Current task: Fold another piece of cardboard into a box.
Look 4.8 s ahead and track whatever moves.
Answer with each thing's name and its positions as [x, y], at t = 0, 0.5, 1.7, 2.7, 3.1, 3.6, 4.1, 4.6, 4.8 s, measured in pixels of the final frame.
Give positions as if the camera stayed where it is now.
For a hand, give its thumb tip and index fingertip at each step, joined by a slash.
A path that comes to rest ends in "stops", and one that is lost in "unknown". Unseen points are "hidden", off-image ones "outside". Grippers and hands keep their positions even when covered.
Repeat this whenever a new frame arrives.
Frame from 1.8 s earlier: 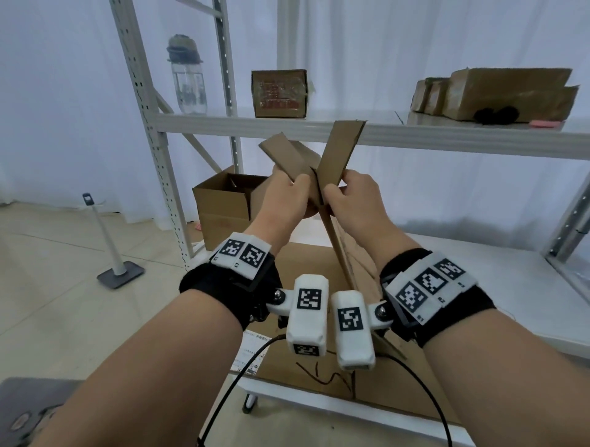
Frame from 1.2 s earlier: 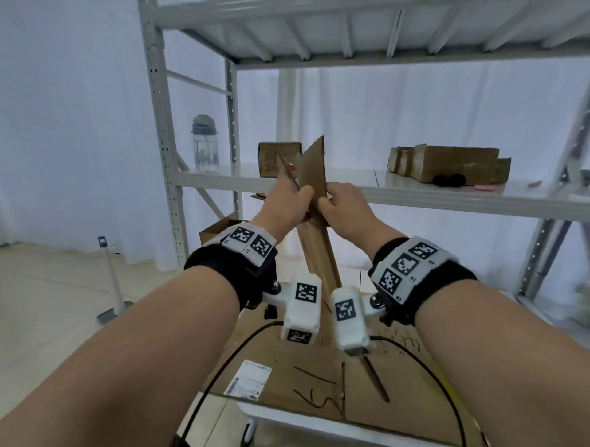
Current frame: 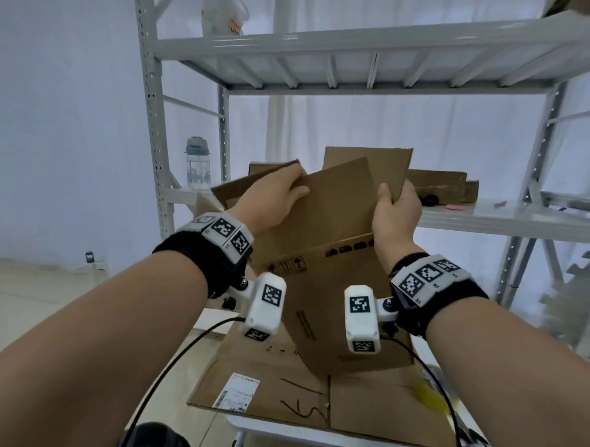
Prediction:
large printed cardboard box: [327, 263] [324, 300] [324, 306] [324, 300] [313, 298] [310, 300] [311, 302] [320, 302] [329, 300]
left hand: [307, 184]/[305, 184] [330, 199]/[333, 192] [306, 271]/[300, 238] [314, 253]/[266, 210] [288, 224]/[253, 220] [284, 229]/[247, 219] [306, 276]/[295, 263] [283, 255]/[279, 248] [295, 257]/[289, 223]
right hand: [387, 183]/[383, 176] [397, 223]/[390, 210] [321, 277]/[327, 235] [336, 257]/[354, 218] [394, 221]/[396, 205] [382, 219]/[378, 203] [312, 272]/[317, 265] [335, 268]/[332, 263] [355, 265]/[352, 256]

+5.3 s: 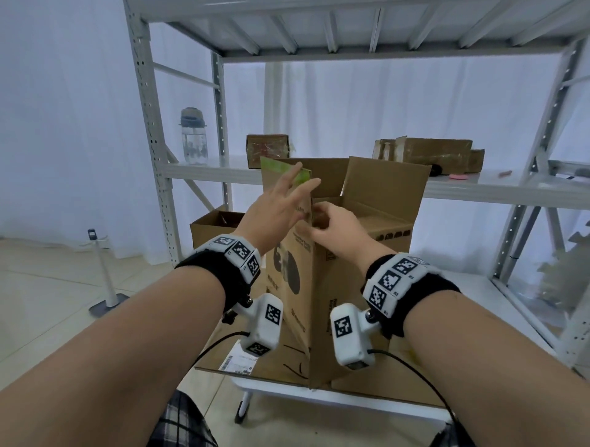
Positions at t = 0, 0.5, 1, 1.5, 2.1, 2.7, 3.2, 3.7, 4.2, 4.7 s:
large printed cardboard box: [330, 267] [311, 257] [313, 258] [326, 255] [342, 267] [321, 264] [326, 268] [318, 264] stops
left hand: [303, 210]/[315, 175] [273, 209]/[244, 181] [259, 215]/[247, 196] [272, 212]/[266, 198] [340, 242]/[345, 220] [320, 238]/[312, 192] [326, 246]/[322, 205] [345, 239]/[346, 200] [346, 239]/[348, 205] [339, 240]/[340, 205]
right hand: [296, 223]/[305, 209] [365, 212]/[358, 208] [369, 215]/[372, 218] [375, 214]/[400, 200] [333, 202]/[401, 180] [396, 199]/[415, 185] [369, 210]/[384, 207] [365, 200]/[367, 197] [363, 207]/[378, 192] [364, 208]/[375, 190]

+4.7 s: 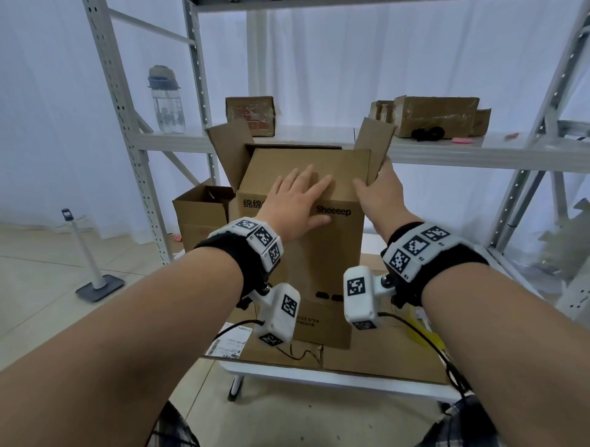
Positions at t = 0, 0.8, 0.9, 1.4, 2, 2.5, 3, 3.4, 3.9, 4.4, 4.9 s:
large printed cardboard box: [304, 240] [308, 241] [306, 240] [309, 243] [313, 236] [310, 238] [299, 247] [301, 246] [305, 253] stops
left hand: [328, 215]/[329, 174] [361, 221]/[356, 187] [356, 219]/[351, 189] [339, 188]/[331, 178] [348, 171]/[334, 140] [315, 177]/[318, 176] [261, 163]/[260, 139] [257, 149]/[242, 115] [297, 187]/[293, 185] [312, 208]/[313, 189] [301, 182]/[292, 189]
right hand: [357, 178]/[370, 156] [370, 184]/[371, 160] [368, 187]/[376, 148] [360, 142]/[394, 108] [374, 112]/[368, 111] [338, 142]/[350, 140] [337, 165]/[338, 178] [334, 178]/[353, 181] [334, 190]/[349, 189] [336, 191]/[345, 193] [342, 193]/[355, 200]

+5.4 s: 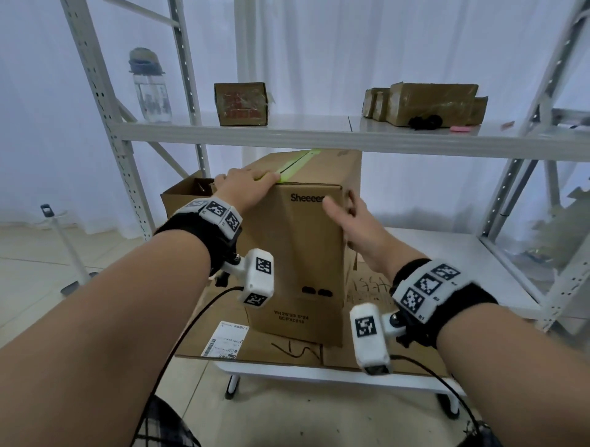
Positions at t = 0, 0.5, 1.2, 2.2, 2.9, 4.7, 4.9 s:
large printed cardboard box: [300, 244] [283, 225] [326, 258] [329, 256] [315, 247] [303, 243] [304, 249]
left hand: [276, 171]/[271, 171] [229, 157]/[230, 170] [259, 253]/[270, 261] [281, 233]/[268, 243] [237, 237]/[236, 238] [285, 321]/[282, 316] [275, 281]/[264, 263]
right hand: [319, 197]/[346, 192] [284, 165]/[296, 138] [291, 245]/[277, 234] [346, 233]/[373, 228] [327, 222]/[351, 197] [320, 254]/[312, 232] [308, 264]/[303, 238]

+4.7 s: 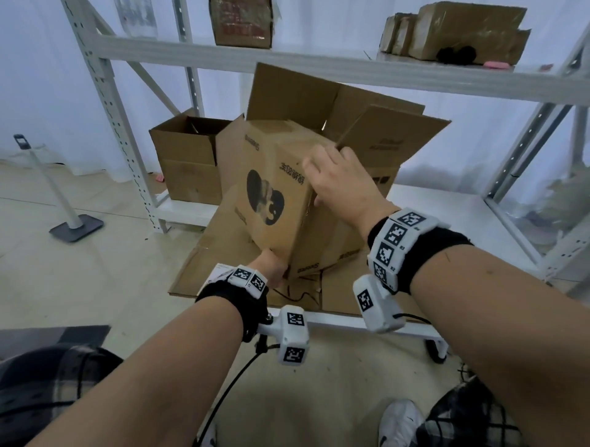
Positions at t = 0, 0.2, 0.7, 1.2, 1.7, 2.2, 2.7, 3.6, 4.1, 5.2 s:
large printed cardboard box: [309, 184] [311, 189] [303, 200] [304, 197] [304, 191] [307, 192] [305, 185] [301, 183] [294, 187] [312, 190]
left hand: [285, 267]/[281, 262] [276, 224]/[264, 205] [290, 197]/[300, 172] [318, 183]/[311, 180] [316, 179]/[305, 165] [335, 173]/[319, 154] [352, 159]/[333, 143] [359, 142]/[337, 120] [300, 139]/[284, 116] [275, 148]/[279, 127]
right hand: [328, 195]/[321, 170] [314, 206]/[310, 176] [330, 200]/[324, 197] [390, 178]/[385, 185] [354, 177]/[381, 186] [351, 184]/[366, 171] [374, 156]/[371, 171] [428, 147]/[422, 153] [377, 118]/[362, 113] [323, 122]/[331, 125]

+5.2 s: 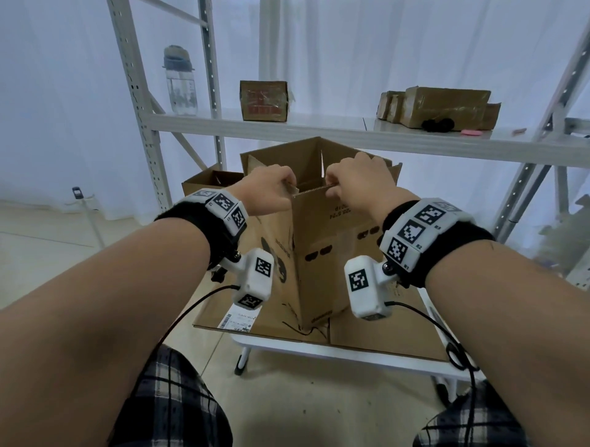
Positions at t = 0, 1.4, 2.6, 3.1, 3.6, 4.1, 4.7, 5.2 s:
large printed cardboard box: [318, 235] [331, 245] [320, 244] [318, 245] [322, 244] [323, 248] [337, 251] [333, 253]
left hand: [290, 203]/[293, 188] [294, 222]/[284, 216] [283, 221]/[263, 201] [269, 219]/[246, 198] [235, 195]/[230, 194] [308, 221]/[305, 210] [323, 230]/[312, 223] [324, 229]/[313, 216]
right hand: [326, 185]/[332, 187] [361, 216]/[370, 194] [304, 219]/[303, 160] [290, 219]/[300, 198] [303, 218]/[309, 209] [319, 217]/[316, 216] [365, 197]/[354, 183] [358, 206]/[353, 211]

